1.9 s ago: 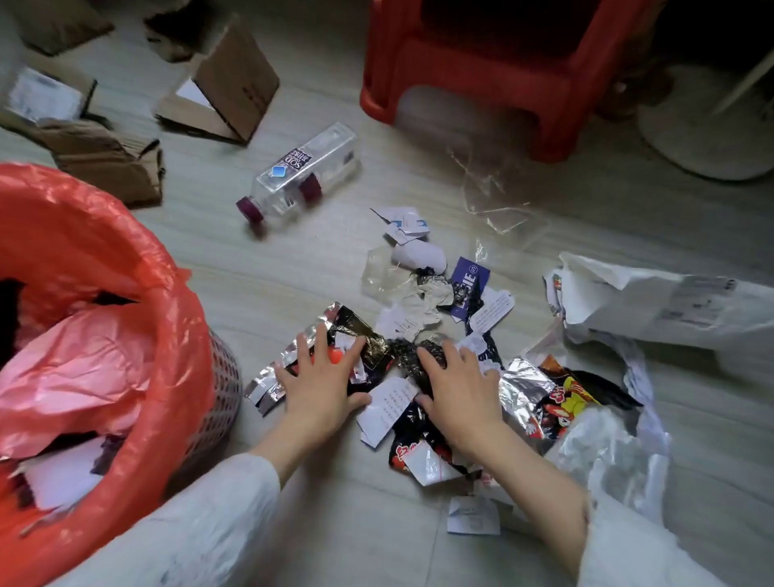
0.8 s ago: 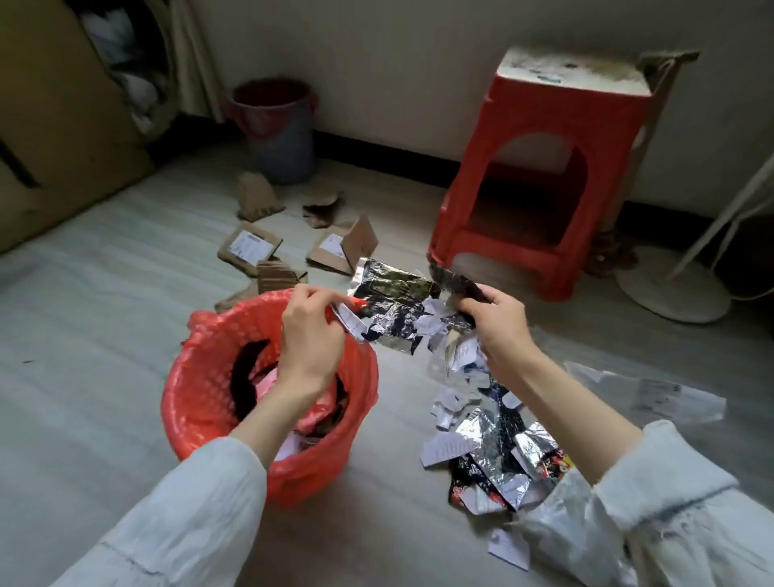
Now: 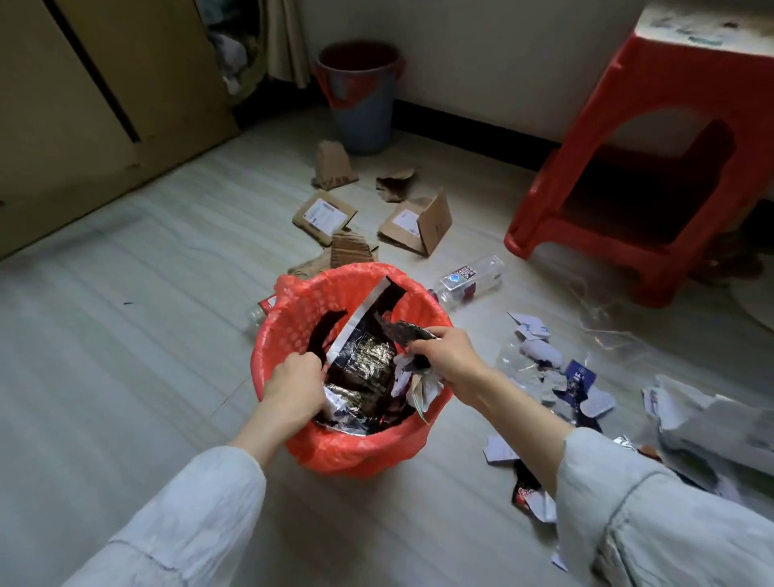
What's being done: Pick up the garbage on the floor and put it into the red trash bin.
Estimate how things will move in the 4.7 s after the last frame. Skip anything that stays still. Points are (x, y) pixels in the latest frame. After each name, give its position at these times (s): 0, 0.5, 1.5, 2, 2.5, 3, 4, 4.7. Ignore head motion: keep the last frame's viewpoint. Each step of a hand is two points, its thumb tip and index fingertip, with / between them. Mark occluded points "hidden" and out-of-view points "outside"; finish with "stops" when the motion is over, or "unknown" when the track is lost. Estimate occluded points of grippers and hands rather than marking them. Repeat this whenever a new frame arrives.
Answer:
black and silver foil bag with white edge: (360, 361) (360, 356) (343, 349) (369, 406) (367, 409) (356, 395) stops
dark scrap with crumpled white paper: (414, 361) (392, 365) (390, 375) (399, 367) (396, 365) (396, 365) (396, 365) hidden
white printed paper slip: (499, 449) (499, 449) (499, 449) (499, 449) (499, 449) (499, 449) (511, 449) (468, 350)
colourful snack wrapper with silver lining: (631, 448) (631, 448) (631, 448) (631, 448) (631, 448) (631, 448) (654, 473) (587, 366)
left hand: (323, 413)/(312, 393) (327, 394)/(348, 382) (324, 341)/(328, 336) (377, 413)/(385, 404) (363, 430)/(379, 397) (458, 367)/(476, 363) (493, 450)/(498, 446) (455, 358)/(459, 343)
right hand: (407, 355)/(401, 348) (390, 323)/(406, 311) (411, 356)/(396, 338) (424, 355)/(407, 333) (426, 364)/(408, 356) (558, 380)/(535, 368) (630, 475)/(611, 448) (612, 351)/(586, 332)

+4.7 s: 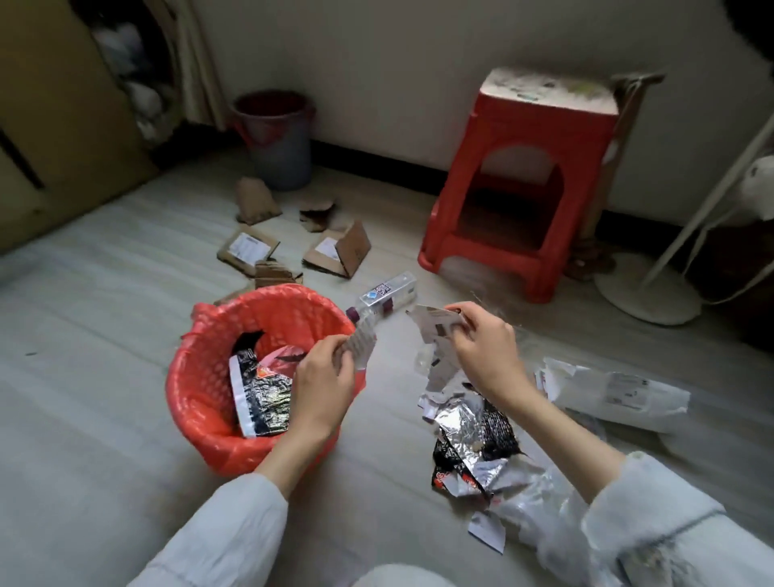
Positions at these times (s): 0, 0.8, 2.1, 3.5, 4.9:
white printed paper slip: (358, 343) (262, 365) (309, 400) hidden hidden
colourful snack wrapper with silver lining: (440, 339) (299, 373) (272, 387) stops
silver foil wrapper: (463, 432) (463, 432) (463, 432) (460, 452) (409, 314)
black bubble wrap piece: (497, 432) hidden hidden (473, 420) (464, 311)
left hand: (343, 349)/(348, 337) (261, 362)/(267, 332) (308, 395)/(319, 388) (442, 454)/(459, 432) (374, 329)/(381, 309)
right hand: (456, 325)/(439, 313) (307, 344)/(318, 324) (362, 365)/(345, 337) (478, 469)/(474, 460) (474, 298)/(460, 292)

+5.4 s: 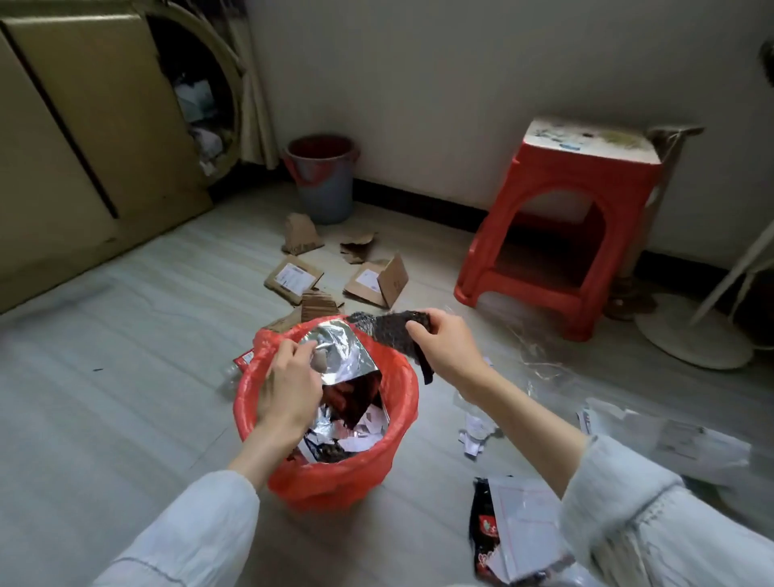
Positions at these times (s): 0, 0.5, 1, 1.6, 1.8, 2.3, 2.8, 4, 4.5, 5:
silver foil wrapper: (340, 353) (341, 387) (347, 407) (325, 396) (319, 404) (298, 384) stops
black bubble wrap piece: (397, 333) (397, 354) (372, 377) (295, 433) (288, 441) (289, 415) stops
white zip bag with red lines: (527, 523) (527, 523) (527, 523) (527, 523) (527, 523) (527, 523) (527, 523) (526, 464) (522, 452) (520, 454)
left hand: (303, 365)/(316, 341) (343, 422)/(358, 412) (367, 369)/(370, 354) (371, 437)/(369, 405) (369, 446)/(365, 413) (380, 395)/(386, 382) (467, 456)/(486, 440) (451, 470)/(453, 468) (471, 441)/(447, 424) (507, 466)/(520, 458)
right hand: (411, 322)/(400, 328) (408, 344)/(398, 346) (385, 360)/(382, 348) (396, 393)/(390, 366) (396, 398)/(390, 369) (450, 401)/(438, 367) (539, 483)/(532, 454) (599, 478)/(619, 485) (577, 465)/(577, 464) (528, 461)/(518, 457)

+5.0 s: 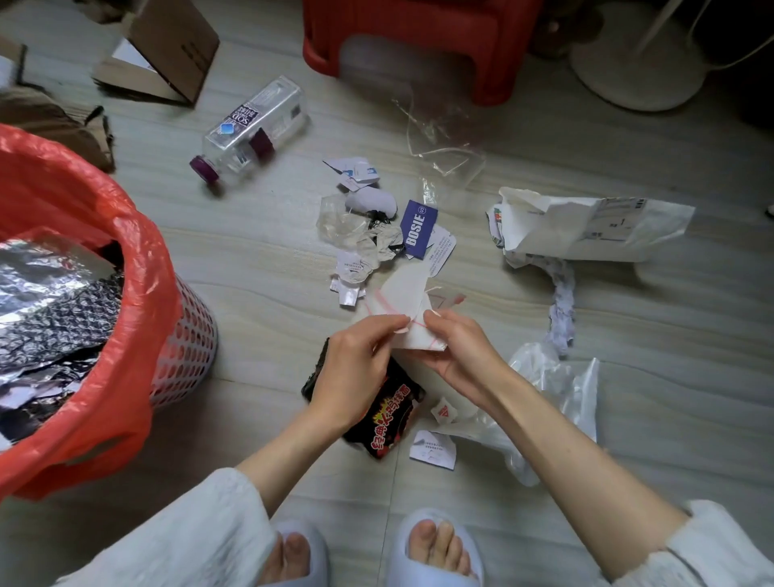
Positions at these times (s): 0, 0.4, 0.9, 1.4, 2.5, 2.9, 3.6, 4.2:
white zip bag with red lines: (405, 309) (410, 327) (385, 324) (393, 349) (378, 336) (359, 301) (355, 299) (279, 245)
left hand: (387, 332)/(406, 315) (392, 338)/(392, 323) (349, 343)/(351, 328) (378, 353)/(379, 293) (358, 317)/(342, 323) (357, 287)/(363, 294) (327, 274)/(331, 275) (166, 168)/(119, 79)
right hand: (420, 313)/(406, 311) (425, 335)/(418, 326) (430, 328)/(421, 327) (397, 316)/(391, 315) (399, 293)/(419, 294) (382, 319)/(372, 286) (368, 292)/(382, 305) (336, 154)/(316, 228)

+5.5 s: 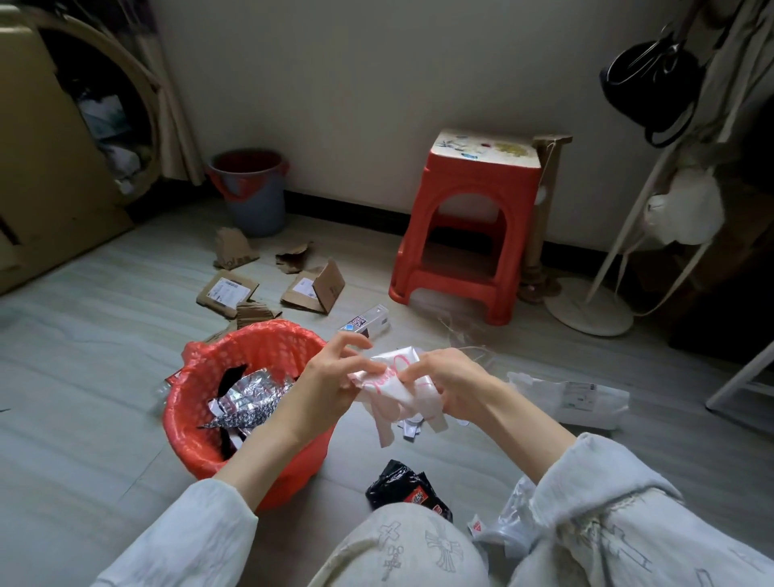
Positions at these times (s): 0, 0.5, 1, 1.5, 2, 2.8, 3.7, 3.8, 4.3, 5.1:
white zip bag with red lines: (397, 387) (355, 357) (284, 397) (302, 423) (304, 429) (304, 430) (302, 410) stops
black noodle packet with red print: (409, 491) (409, 491) (409, 491) (409, 491) (409, 491) (409, 491) (409, 491) (409, 491) (408, 497) (399, 464)
small white paper label: (468, 556) (468, 556) (468, 556) (468, 556) (468, 556) (468, 556) (468, 556) (468, 556) (466, 555) (454, 531)
left hand: (367, 385)/(387, 368) (348, 364)/(344, 355) (289, 388)/(271, 389) (299, 397)/(296, 396) (314, 419)/(316, 406) (294, 438)/(290, 435) (332, 389)/(339, 381) (353, 399)/(364, 391) (424, 527)/(428, 483) (387, 475)/(403, 458)
right hand: (400, 387)/(400, 377) (363, 352)/(367, 336) (347, 375)/(343, 354) (323, 414)/(319, 378) (323, 415)/(318, 384) (325, 416)/(317, 386) (416, 418)/(414, 387) (439, 422)/(438, 395) (464, 531)/(465, 508) (459, 505)/(456, 509)

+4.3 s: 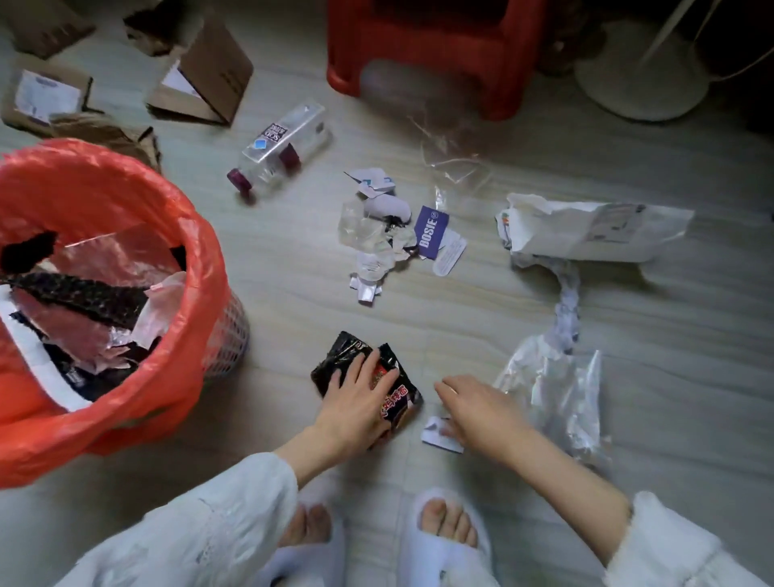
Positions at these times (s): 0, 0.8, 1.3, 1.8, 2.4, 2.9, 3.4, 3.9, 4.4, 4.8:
black noodle packet with red print: (368, 382) (351, 347) (244, 248) outside (131, 325) (157, 344) (166, 342) (94, 317) outside outside
small white paper label: (441, 434) (428, 406) (351, 277) (123, 261) hidden hidden hidden hidden hidden hidden
left hand: (389, 415)/(394, 362) (333, 365)/(357, 338) (234, 265)/(228, 223) outside (172, 317)/(168, 300) (184, 345)/(199, 313) (196, 342)/(209, 312) (162, 313)/(188, 296) (136, 301)/(177, 274) (307, 309)/(339, 280)
right hand: (439, 419)/(442, 388) (434, 385)/(431, 387) (366, 267)/(365, 263) (126, 235)/(132, 220) (196, 290)/(180, 247) (193, 297)/(168, 249) (179, 312)/(171, 243) (173, 304)/(166, 241) (242, 314)/(238, 247) (468, 320)/(455, 261)

